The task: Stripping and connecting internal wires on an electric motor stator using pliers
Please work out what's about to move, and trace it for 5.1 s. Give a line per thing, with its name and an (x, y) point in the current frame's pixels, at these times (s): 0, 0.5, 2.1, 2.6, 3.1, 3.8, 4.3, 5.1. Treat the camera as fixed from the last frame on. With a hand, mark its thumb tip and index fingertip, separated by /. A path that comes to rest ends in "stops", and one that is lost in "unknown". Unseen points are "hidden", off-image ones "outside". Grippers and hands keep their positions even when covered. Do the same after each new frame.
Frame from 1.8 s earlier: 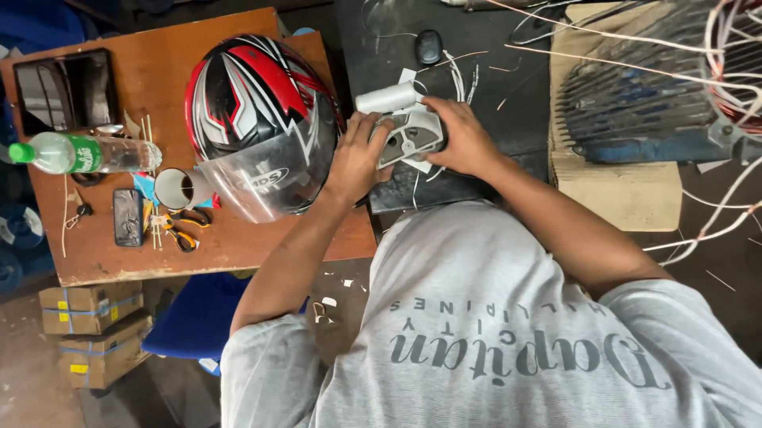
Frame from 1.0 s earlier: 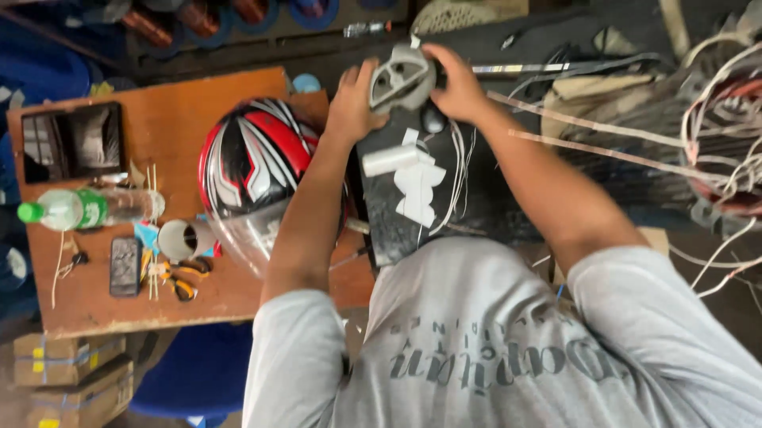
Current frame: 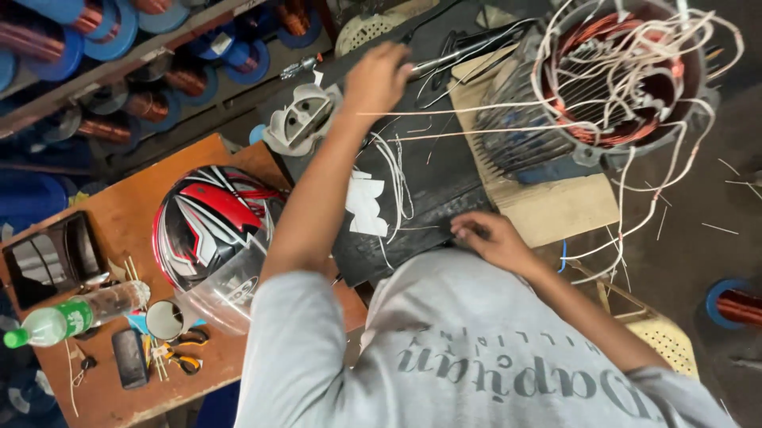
soldering iron with black cord: (458, 53) (422, 69) hidden hidden (445, 258) (455, 335) (197, 133) (478, 47)
left hand: (410, 66)/(409, 56) (471, 63)/(467, 39) unknown
right hand: (460, 230)/(454, 225) (510, 249)/(502, 245) unknown

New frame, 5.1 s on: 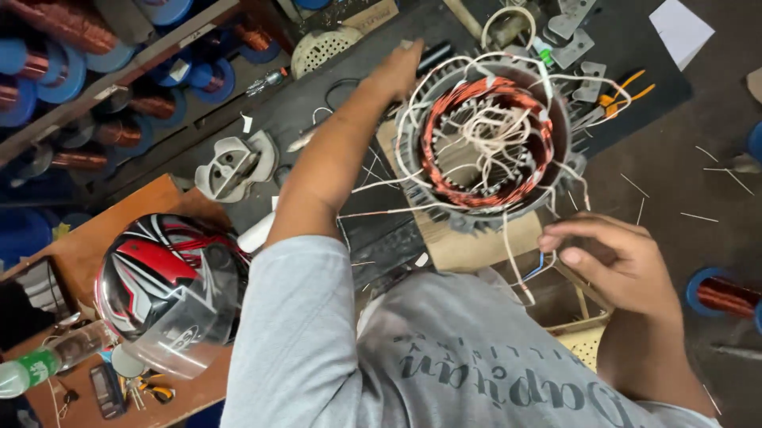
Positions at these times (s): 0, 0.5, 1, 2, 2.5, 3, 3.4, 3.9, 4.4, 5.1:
soldering iron with black cord: (417, 63) (375, 90) (322, 125) stops
short white insulated wire: (328, 223) (328, 223) (328, 223) (331, 219) (361, 234) (333, 212) (339, 205) (337, 224) (355, 248) (347, 266)
left hand: (419, 81)/(424, 54) (399, 88)/(383, 45) (316, 292)/(316, 275) (335, 235)/(337, 241) (367, 269)/(368, 263) (358, 237)/(333, 230) (345, 248)/(341, 246) (347, 250)/(333, 219) (348, 241)/(363, 246) (343, 236)/(364, 245)
right hand: (562, 254)/(547, 236) (573, 260)/(559, 239) (461, 311)/(450, 295) (436, 303)/(427, 293) (385, 254)/(377, 232) (360, 183)/(358, 146) (343, 199)/(340, 192) (342, 234)/(339, 243) (359, 260)/(370, 264) (368, 253)/(362, 242)

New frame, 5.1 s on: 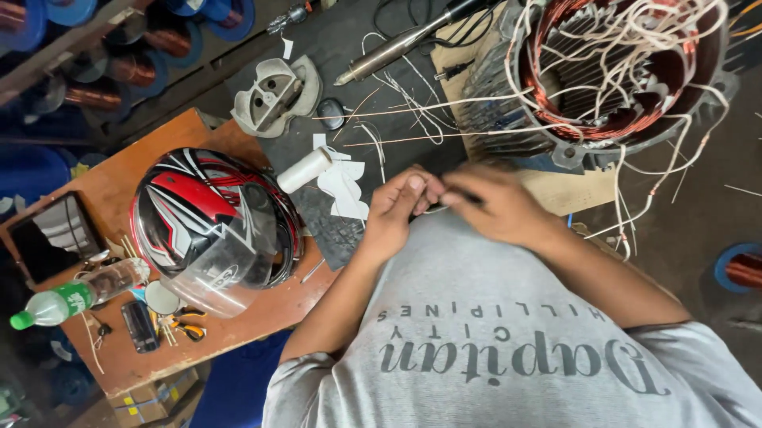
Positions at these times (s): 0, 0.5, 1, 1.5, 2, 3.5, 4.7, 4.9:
short white insulated wire: (429, 209) (430, 205) (354, 200) (392, 213) (393, 190) (431, 177) (444, 179) (448, 184)
white-sleeved copper stator lead: (458, 134) (458, 134) (458, 134) (458, 134) (458, 134) (485, 162) (476, 168) (480, 169)
small stripping knife: (467, 195) (444, 205) (502, 202) (456, 219) (505, 205) hidden hidden hidden
left hand: (419, 178)/(440, 189) (434, 204)/(440, 207) (432, 208)/(428, 211) (445, 223)/(441, 225) (447, 190)/(446, 187) (460, 177)/(465, 174) stops
right hand: (444, 198)/(437, 186) (442, 198)/(435, 195) (477, 192)/(471, 202) (458, 219)/(450, 218) (473, 195)/(471, 195) (486, 162)/(485, 157) (469, 170)/(477, 162) (471, 173)/(474, 163)

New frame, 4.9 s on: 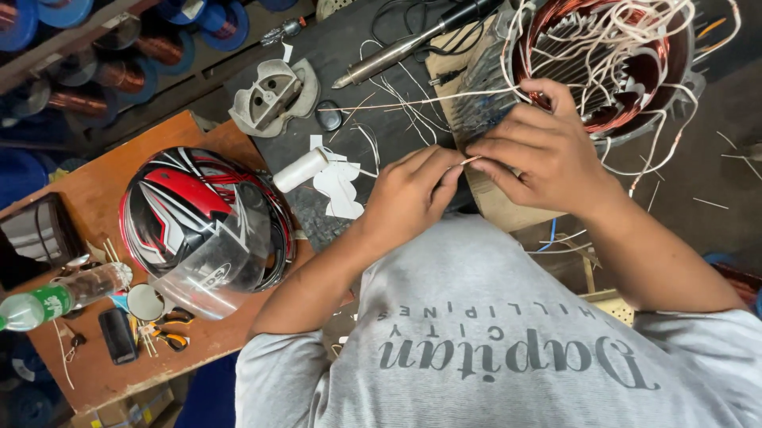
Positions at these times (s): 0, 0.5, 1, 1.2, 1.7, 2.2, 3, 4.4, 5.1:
short white insulated wire: (445, 171) (453, 182) (460, 177) (461, 175) (443, 201) (442, 191) (450, 217) (435, 230) (435, 252)
white-sleeved copper stator lead: (475, 158) (478, 170) (485, 166) (484, 166) (473, 167) (486, 159) (495, 168) (493, 143) (491, 149)
left hand: (458, 168)/(461, 165) (467, 179)/(468, 177) (463, 182)/(451, 168) (447, 187)/(445, 184) (460, 161)/(453, 156) (474, 178)/(480, 155) (503, 164)/(484, 157) (492, 142)/(489, 127) (490, 178)/(491, 164)
right hand: (467, 160)/(470, 151) (478, 168)/(480, 164) (487, 168)/(488, 167) (485, 167)/(486, 168) (487, 168)/(482, 171) (490, 159)/(486, 156) (491, 150)/(488, 152) (488, 162)/(492, 165) (490, 168)/(495, 171)

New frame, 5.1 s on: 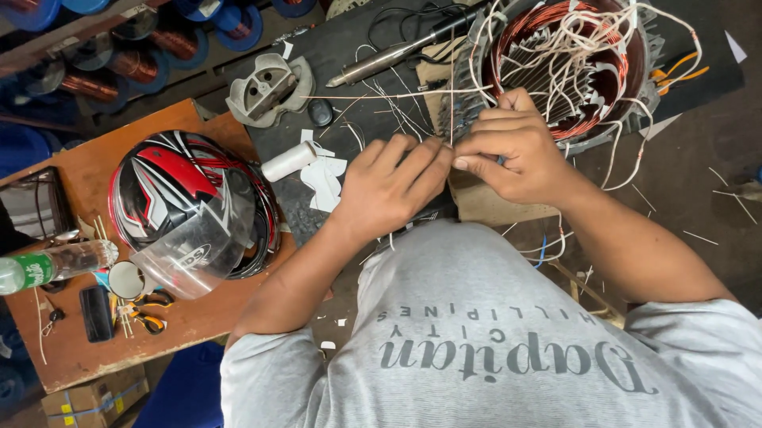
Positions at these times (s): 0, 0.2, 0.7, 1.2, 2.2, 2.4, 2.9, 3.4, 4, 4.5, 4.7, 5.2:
short white insulated wire: (392, 235) (393, 239) (431, 219) (471, 197) (392, 260) (391, 237) (378, 264) (386, 276) (394, 289) (394, 268) (395, 267) (389, 251)
white-sleeved copper stator lead: (452, 143) (455, 149) (468, 173) (489, 192) (461, 183) (452, 171) (449, 169) (451, 165) (466, 196) (452, 178) (446, 173) (472, 145)
left hand: (444, 166)/(448, 154) (450, 170)/(450, 158) (462, 185)/(464, 171) (488, 199)/(483, 198) (462, 182)/(454, 178) (450, 165)/(445, 172) (447, 179)/(451, 168) (446, 179)/(450, 171) (461, 202)/(459, 203) (442, 183)/(448, 184) (435, 174)/(443, 175) (429, 160)/(433, 163)
right hand: (449, 159)/(456, 164) (450, 166)/(456, 169) (465, 179)/(461, 177) (494, 195)/(486, 194) (447, 172)/(451, 178) (448, 174)/(452, 178) (448, 173)/(450, 176) (449, 177)/(460, 176) (468, 197)/(471, 196) (453, 182)/(454, 170) (448, 170)/(449, 171) (441, 190)/(447, 171)

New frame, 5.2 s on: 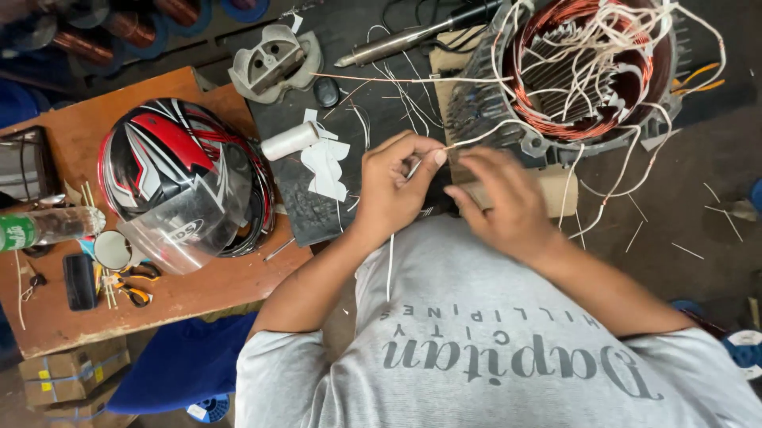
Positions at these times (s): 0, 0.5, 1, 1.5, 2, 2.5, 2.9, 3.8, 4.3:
short white insulated wire: (392, 238) (387, 241) (428, 147) (368, 238) (377, 234) (366, 250) (432, 146) (441, 152) (432, 144)
white-sleeved copper stator lead: (488, 133) (446, 144) (451, 138) (452, 138) (482, 133) (449, 140) (451, 139) (474, 138) (449, 137)
left hand: (441, 146)/(446, 149) (436, 145)/(441, 149) (433, 146)/(423, 151) (433, 148)/(435, 141) (436, 147)/(444, 151) (429, 151)/(433, 149) (432, 146)/(433, 133) (439, 152)/(448, 153) (432, 147)/(423, 156)
right hand: (450, 178)/(458, 159) (457, 124)/(461, 142) (443, 117)/(449, 124) (448, 118)/(454, 116) (454, 174)/(454, 172) (442, 110)/(450, 118) (450, 121)/(453, 128) (470, 163)/(469, 161) (447, 115)/(453, 126)

